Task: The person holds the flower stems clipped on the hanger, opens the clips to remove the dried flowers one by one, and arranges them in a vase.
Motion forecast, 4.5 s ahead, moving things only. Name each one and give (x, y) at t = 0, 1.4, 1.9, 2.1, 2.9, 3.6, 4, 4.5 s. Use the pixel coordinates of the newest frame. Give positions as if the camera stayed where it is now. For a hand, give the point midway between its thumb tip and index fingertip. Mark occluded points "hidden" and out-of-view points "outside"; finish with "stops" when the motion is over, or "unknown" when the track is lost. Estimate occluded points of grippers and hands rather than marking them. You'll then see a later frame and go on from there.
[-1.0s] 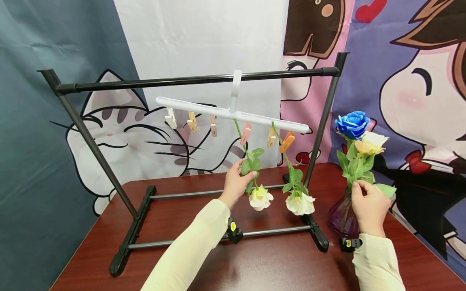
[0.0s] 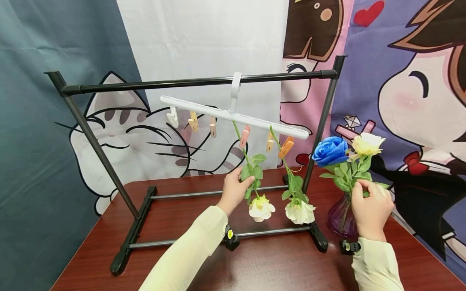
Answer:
peach-yellow rose: (253, 177) (256, 182) (256, 184) (256, 184) (258, 188) (236, 189) (230, 188) (232, 194)
left hand: (252, 173) (257, 178) (258, 181) (259, 181) (259, 189) (238, 192) (231, 189) (232, 197)
right hand: (361, 182) (246, 138) (245, 133) (246, 133) (250, 132) (252, 140) (257, 153) (271, 159)

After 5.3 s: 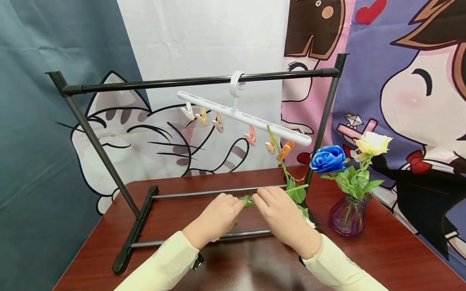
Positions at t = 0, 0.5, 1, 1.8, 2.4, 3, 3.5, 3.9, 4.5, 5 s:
peach-yellow rose: (248, 200) (251, 206) (253, 211) (258, 210) (276, 198) (339, 158) (399, 153) (391, 153) (383, 161) (375, 162)
left hand: (239, 211) (241, 216) (243, 220) (248, 213) (235, 195) (235, 196) (236, 199) (235, 200) (254, 185) (273, 187)
right hand: (257, 199) (263, 211) (265, 217) (276, 214) (311, 200) (361, 174) (378, 171) (374, 176) (371, 187) (368, 193)

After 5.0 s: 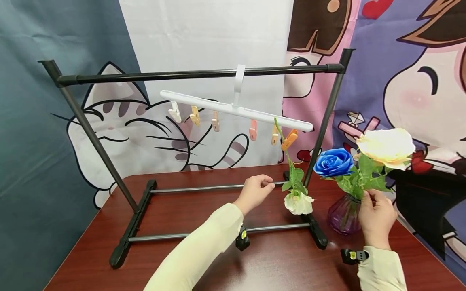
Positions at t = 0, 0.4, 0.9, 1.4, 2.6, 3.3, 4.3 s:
peach-yellow rose: (376, 162) (374, 166) (360, 175) stops
white rose: (295, 179) (295, 179) (295, 179) (300, 174) (299, 192) (293, 202) (293, 203)
orange clip: (290, 140) (290, 140) (290, 140) (290, 140) (290, 148) (282, 153) (285, 154)
left hand: (274, 184) (281, 176) (288, 165) (292, 159) (294, 176) (289, 186) (288, 192)
right hand: (369, 192) (366, 196) (370, 199) (397, 192) (295, 151) (281, 150) (286, 149)

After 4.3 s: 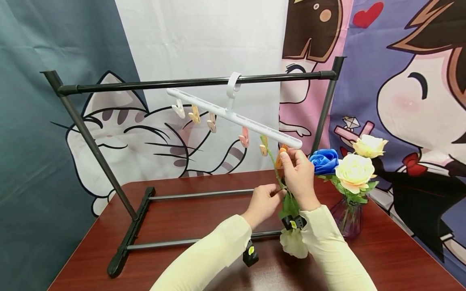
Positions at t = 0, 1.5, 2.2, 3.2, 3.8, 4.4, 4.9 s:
white rose: (288, 204) (263, 214) (263, 216) (265, 223) (266, 221) (282, 212) (302, 215)
white clip hanger: (231, 115) (242, 117) (235, 117) stops
orange clip: (281, 157) (294, 153) (301, 138) stops
left hand: (286, 195) (268, 208) (264, 218) (261, 229) (260, 217) (253, 205) (247, 197)
right hand: (283, 153) (295, 161) (288, 194) (275, 221) (289, 218) (317, 211) (340, 207)

